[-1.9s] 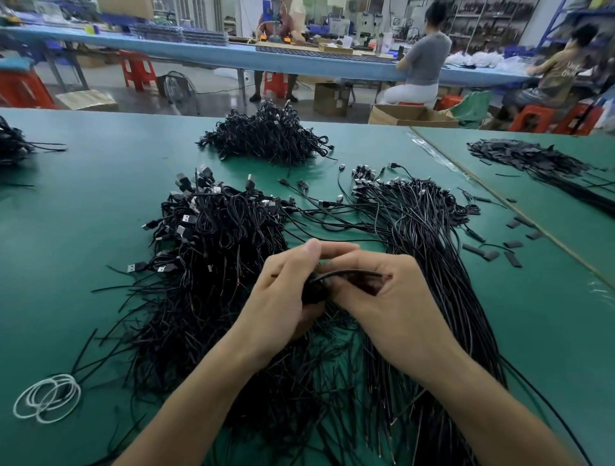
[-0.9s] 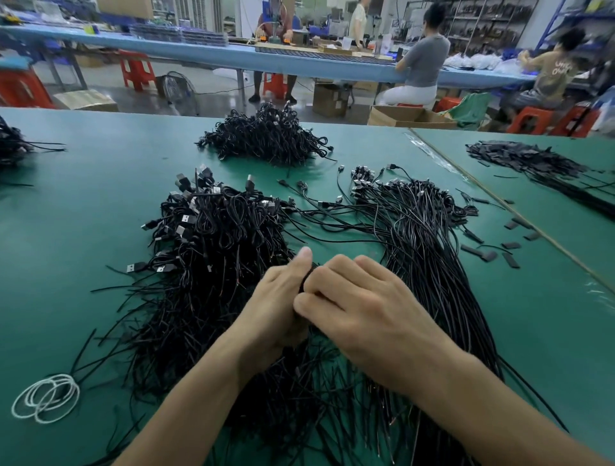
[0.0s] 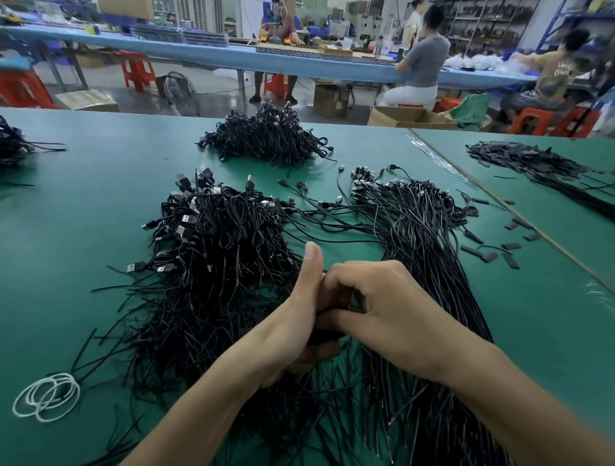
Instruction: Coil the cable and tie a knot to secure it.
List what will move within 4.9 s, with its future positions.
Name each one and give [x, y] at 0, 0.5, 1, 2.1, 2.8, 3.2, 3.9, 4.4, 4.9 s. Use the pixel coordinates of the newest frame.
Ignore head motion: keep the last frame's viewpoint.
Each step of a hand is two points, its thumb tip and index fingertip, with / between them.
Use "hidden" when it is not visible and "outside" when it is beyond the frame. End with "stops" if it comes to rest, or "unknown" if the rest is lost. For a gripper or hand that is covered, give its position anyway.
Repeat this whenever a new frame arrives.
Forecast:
black USB cable: [322, 331] [334, 320] [330, 328] [328, 347] [321, 356] [321, 352] [331, 266] [353, 262] [341, 289]
right hand: [323, 317]/[318, 314] [350, 300]/[356, 300] [355, 306]/[348, 299] [350, 333]/[339, 332] [345, 339]/[340, 349] [354, 332]/[341, 344] [337, 277]/[361, 282] [357, 268]/[390, 271] [341, 293]/[385, 288]

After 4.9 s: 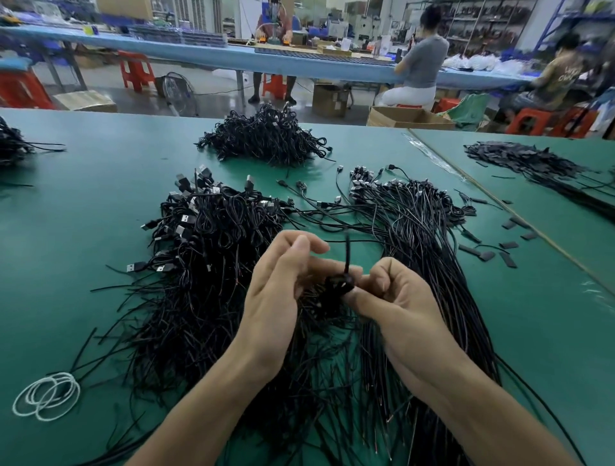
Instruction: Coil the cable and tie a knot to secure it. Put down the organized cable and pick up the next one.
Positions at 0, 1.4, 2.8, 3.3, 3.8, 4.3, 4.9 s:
black USB cable: [337, 286] [334, 273] [243, 233] [243, 242] stops
black USB cable: hidden hidden [412, 246] [315, 290] [339, 254] [361, 257] [305, 291]
left hand: [306, 240]/[331, 256] [356, 287]/[320, 199] [287, 270]/[292, 259] [341, 260]/[352, 269] [327, 242]/[298, 277] [357, 264]/[335, 329] [303, 224]/[332, 246]
right hand: [339, 292]/[382, 286] [341, 289]/[373, 283] [413, 236]/[410, 247] [331, 297]/[333, 318] [390, 271]/[387, 251] [374, 235]/[365, 262] [303, 307]/[324, 327]

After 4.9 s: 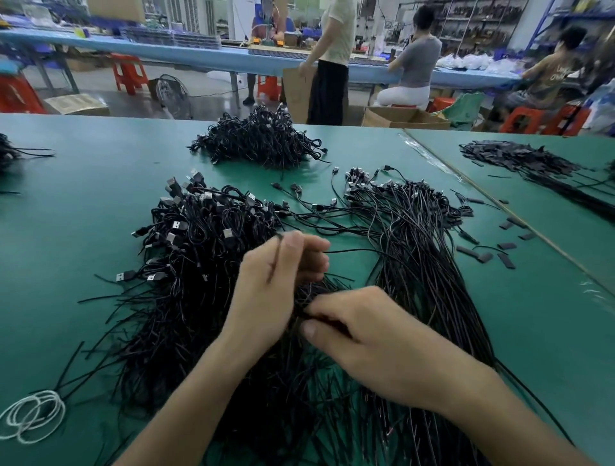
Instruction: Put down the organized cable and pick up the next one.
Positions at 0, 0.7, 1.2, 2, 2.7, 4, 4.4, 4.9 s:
black USB cable: [301, 303] [310, 301] [278, 281] [325, 318] [297, 276] [326, 301] [307, 276] [304, 272]
black twist tie: hidden hidden hidden hidden hidden [348, 260] [261, 273] [263, 269]
left hand: [297, 233]/[328, 255] [303, 243]/[333, 258] [277, 211]/[293, 263] [346, 268]/[315, 328] [298, 241]/[301, 294] [330, 265]/[351, 266] [289, 234]/[342, 254] [290, 229]/[305, 294]
right hand: [298, 321]/[321, 341] [317, 315]/[329, 333] [318, 291]/[311, 319] [334, 296]/[347, 296] [345, 351]/[352, 344] [352, 266]/[368, 263] [317, 292]/[316, 282] [311, 303]/[311, 307]

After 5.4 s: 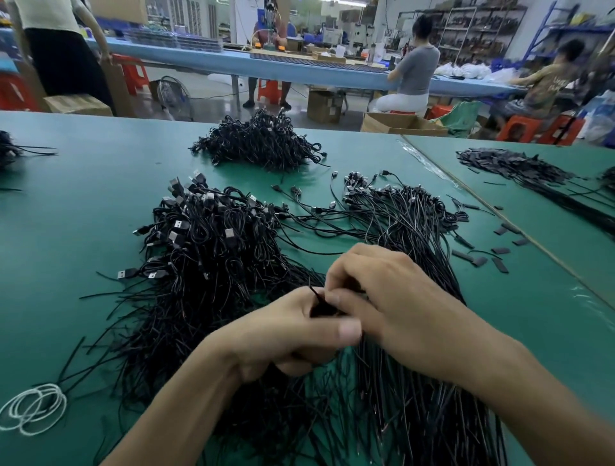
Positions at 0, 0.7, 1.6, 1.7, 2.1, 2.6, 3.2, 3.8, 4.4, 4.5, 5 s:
black USB cable: [325, 307] [314, 350] [333, 322] [342, 315] [344, 317] [343, 323] [337, 296] [314, 269] [334, 270] [337, 264] [337, 272]
left hand: [364, 324]/[347, 333] [353, 327]/[344, 321] [350, 329]/[367, 312] [354, 319]/[368, 315] [359, 318]/[358, 330] [360, 323]/[355, 355] [354, 302]/[340, 307] [306, 242]/[334, 247] [326, 247]/[343, 262] [319, 241]/[350, 251] [350, 285]/[312, 239]
right hand: [325, 286]/[330, 299] [338, 296]/[337, 305] [349, 307]/[345, 308] [350, 302]/[347, 304] [351, 305]/[348, 312] [345, 309]/[347, 307] [366, 293]/[346, 289] [320, 266]/[350, 283] [342, 261]/[370, 269] [344, 260]/[372, 268] [347, 266]/[380, 274]

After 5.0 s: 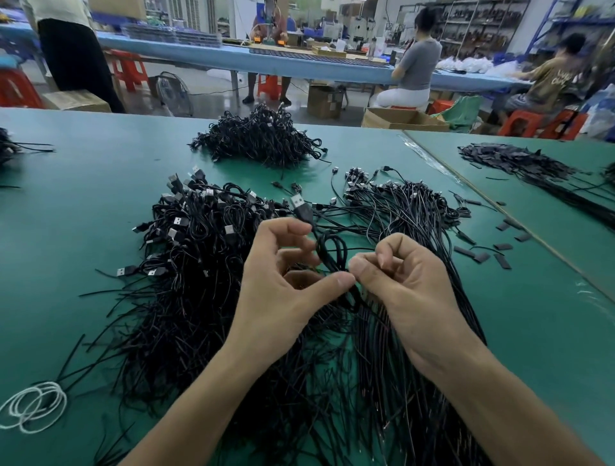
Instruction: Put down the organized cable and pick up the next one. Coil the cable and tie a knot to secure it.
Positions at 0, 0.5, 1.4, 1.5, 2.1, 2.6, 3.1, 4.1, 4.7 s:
black USB cable: [338, 267] [335, 275] [340, 264] [343, 275] [326, 291] [342, 267] [334, 266] [274, 220] hidden
black USB cable: hidden hidden hidden hidden hidden hidden hidden [382, 255] [346, 250]
left hand: [352, 281]/[313, 234] [323, 279]/[341, 255] [346, 278]/[358, 268] [326, 268]/[348, 253] [336, 252]/[334, 257] [353, 285]/[340, 274] [346, 281]/[335, 259] [306, 250]/[309, 217] [302, 229]/[272, 256]
right hand: [349, 261]/[382, 269] [349, 261]/[382, 268] [351, 264]/[385, 272] [351, 265]/[387, 270] [340, 278]/[382, 276] [346, 269]/[388, 275] [334, 283]/[367, 291] [392, 256]/[377, 254] [422, 249]/[435, 271]

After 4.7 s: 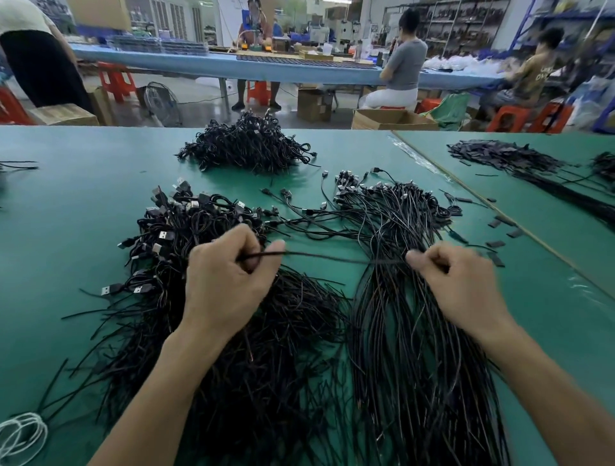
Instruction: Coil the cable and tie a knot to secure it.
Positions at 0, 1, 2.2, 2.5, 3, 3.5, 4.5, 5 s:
black USB cable: [332, 258] [337, 265] [276, 285] [331, 298] [270, 281] [317, 324] [310, 317] [290, 279]
left hand: [283, 240]/[254, 269] [325, 281]/[278, 314] [253, 224]/[308, 230] [330, 270]/[323, 330] [250, 219]/[291, 247] [332, 270]/[322, 358] [322, 264]/[321, 299] [284, 242]/[302, 303]
right hand: [409, 252]/[423, 274] [387, 242]/[378, 257] [303, 331]/[307, 354] [318, 302]/[337, 302] [305, 308]/[292, 324] [321, 310]/[335, 314] [315, 289]/[325, 292] [313, 277]/[318, 261]

